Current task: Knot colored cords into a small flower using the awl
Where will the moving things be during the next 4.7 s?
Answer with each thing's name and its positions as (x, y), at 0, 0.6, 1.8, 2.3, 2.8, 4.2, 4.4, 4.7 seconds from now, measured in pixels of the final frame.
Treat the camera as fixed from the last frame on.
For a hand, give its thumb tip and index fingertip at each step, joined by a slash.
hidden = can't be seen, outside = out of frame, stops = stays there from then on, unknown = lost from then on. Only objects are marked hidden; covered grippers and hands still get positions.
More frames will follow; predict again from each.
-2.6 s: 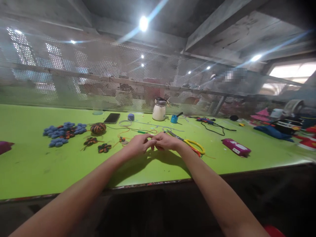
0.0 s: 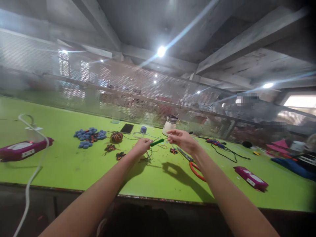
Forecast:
green-handled crochet hook (awl): (157, 142) (170, 134) (161, 147) (158, 150) (158, 149) (169, 144) (168, 145) (177, 142)
dark multicolored cord: (148, 153) (148, 155) (153, 150) (153, 151) (152, 153) (155, 135) (151, 138) (160, 143)
left hand: (156, 141)/(150, 146) (155, 141)/(153, 146) (155, 144)/(157, 141) (155, 144)/(157, 141) (152, 143)/(153, 142) (146, 129)/(148, 123) (145, 136)/(145, 127) (153, 141)/(149, 148)
right hand: (170, 138)/(168, 135) (169, 131)/(167, 129) (156, 147)/(156, 152) (155, 149)/(154, 153) (155, 149)/(154, 153) (165, 145)/(165, 147) (163, 145)/(162, 147) (172, 138)/(171, 140)

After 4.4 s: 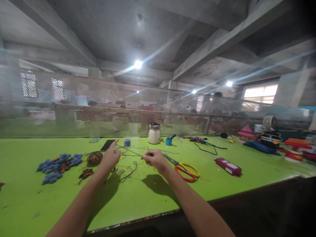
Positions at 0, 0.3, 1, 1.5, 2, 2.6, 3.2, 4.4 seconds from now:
green-handled crochet hook (awl): (150, 154) (159, 149) (157, 150) (146, 157) (143, 161) hidden hidden (156, 162)
dark multicolored cord: (131, 151) (140, 155) (141, 154) (134, 160) (133, 163) (137, 162) (141, 169) (140, 160)
left hand: (124, 151)/(123, 141) (132, 154)/(128, 163) (139, 157)/(132, 167) (139, 157)/(134, 144) (136, 160)/(132, 146) (139, 167)/(140, 148) (144, 172)/(144, 170) (143, 167)/(143, 147)
right hand: (143, 156)/(143, 159) (151, 147)/(152, 149) (147, 151)/(149, 153) (138, 160)/(140, 165) (137, 162)/(136, 163) (151, 157)/(149, 161) (152, 164)/(152, 167) (147, 161)/(147, 164)

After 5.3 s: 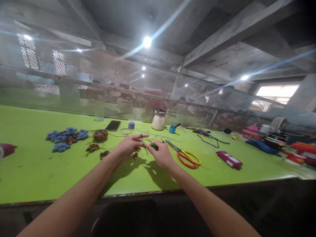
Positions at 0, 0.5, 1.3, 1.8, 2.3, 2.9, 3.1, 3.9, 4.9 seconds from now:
green-handled crochet hook (awl): (154, 145) (156, 146) (162, 148) (161, 156) (163, 161) (159, 160) (156, 159) (159, 151) (163, 154)
dark multicolored cord: (143, 142) (148, 147) (149, 151) (153, 148) (151, 145) (150, 144) (149, 143) (147, 142) (150, 147)
left hand: (147, 144)/(149, 136) (151, 152)/(155, 143) (151, 155)/(153, 152) (154, 154)/(158, 141) (154, 149)/(155, 135) (152, 148)/(153, 133) (149, 145)/(152, 132) (150, 146)/(150, 135) (151, 151)/(156, 140)
right hand: (147, 145)/(149, 150) (158, 144)/(159, 147) (159, 154)/(159, 155) (160, 157)/(160, 162) (157, 154)/(155, 160) (153, 153)/(152, 158) (149, 151)/(150, 154) (157, 153)/(154, 150) (161, 157)/(157, 155)

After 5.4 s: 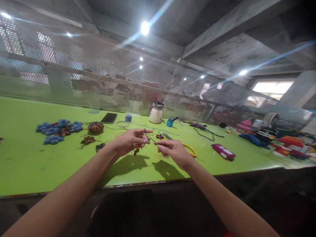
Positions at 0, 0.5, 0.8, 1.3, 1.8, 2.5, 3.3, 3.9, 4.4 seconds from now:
green-handled crochet hook (awl): (159, 144) (162, 143) (159, 143) (153, 132) (154, 146) (155, 145) (147, 149) (164, 145) (166, 144)
dark multicolored cord: (148, 138) (146, 137) (145, 136) (147, 139) (149, 143) (147, 136) (143, 133) (147, 138) (149, 140)
left hand: (149, 142)/(153, 132) (150, 141)/(151, 128) (150, 143)/(144, 120) (151, 149)/(149, 126) (150, 147)/(156, 137) (151, 142)/(152, 127) (147, 138)/(145, 126) (149, 143)/(152, 131) (150, 146)/(153, 130)
right hand: (157, 148)/(154, 145) (161, 145)/(156, 141) (157, 145)/(153, 142) (158, 138)/(158, 141) (157, 147)/(156, 153) (155, 145)/(156, 153) (145, 141)/(145, 143) (160, 144)/(161, 152) (164, 144)/(163, 151)

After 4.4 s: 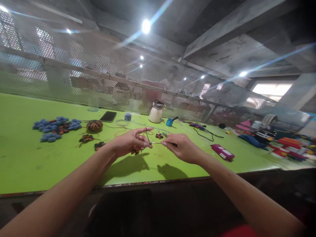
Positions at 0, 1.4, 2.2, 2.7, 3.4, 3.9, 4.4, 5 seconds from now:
green-handled crochet hook (awl): (166, 144) (160, 151) (157, 149) (156, 149) (155, 147) (150, 146) (155, 144) (166, 145)
dark multicolored cord: (149, 140) (147, 136) (146, 138) (146, 138) (145, 136) (146, 133) (147, 137) (150, 139)
left hand: (150, 145)/(152, 129) (150, 142)/(153, 126) (151, 147)/(149, 125) (150, 147)/(148, 124) (151, 144)/(146, 123) (147, 138)/(145, 118) (151, 143)/(150, 124) (150, 144)/(154, 127)
right hand: (163, 144)/(162, 151) (158, 146)/(155, 152) (152, 144)/(156, 152) (152, 144)/(154, 152) (152, 143)/(154, 151) (148, 139)/(150, 143) (156, 142)/(157, 146) (166, 145)/(166, 150)

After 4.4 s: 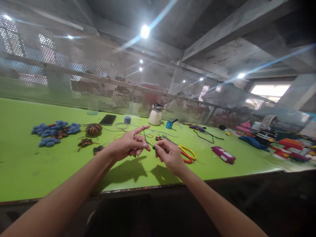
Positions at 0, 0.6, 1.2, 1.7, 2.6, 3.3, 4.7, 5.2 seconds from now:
green-handled crochet hook (awl): (155, 147) (165, 148) (157, 147) (152, 141) (152, 144) stops
dark multicolored cord: (146, 140) (149, 143) (147, 139) (146, 138) (141, 138) (141, 138) (142, 142) (140, 145)
left hand: (150, 147)/(150, 127) (149, 148)/(153, 130) (151, 147)/(150, 126) (150, 147)/(146, 128) (146, 143)/(143, 126) (148, 145)/(138, 122) (140, 132)/(143, 133) (147, 142)/(148, 135)
right hand: (155, 146)/(156, 150) (166, 149)/(165, 153) (155, 141)/(156, 146) (151, 143)/(146, 137) (147, 147)/(144, 141) stops

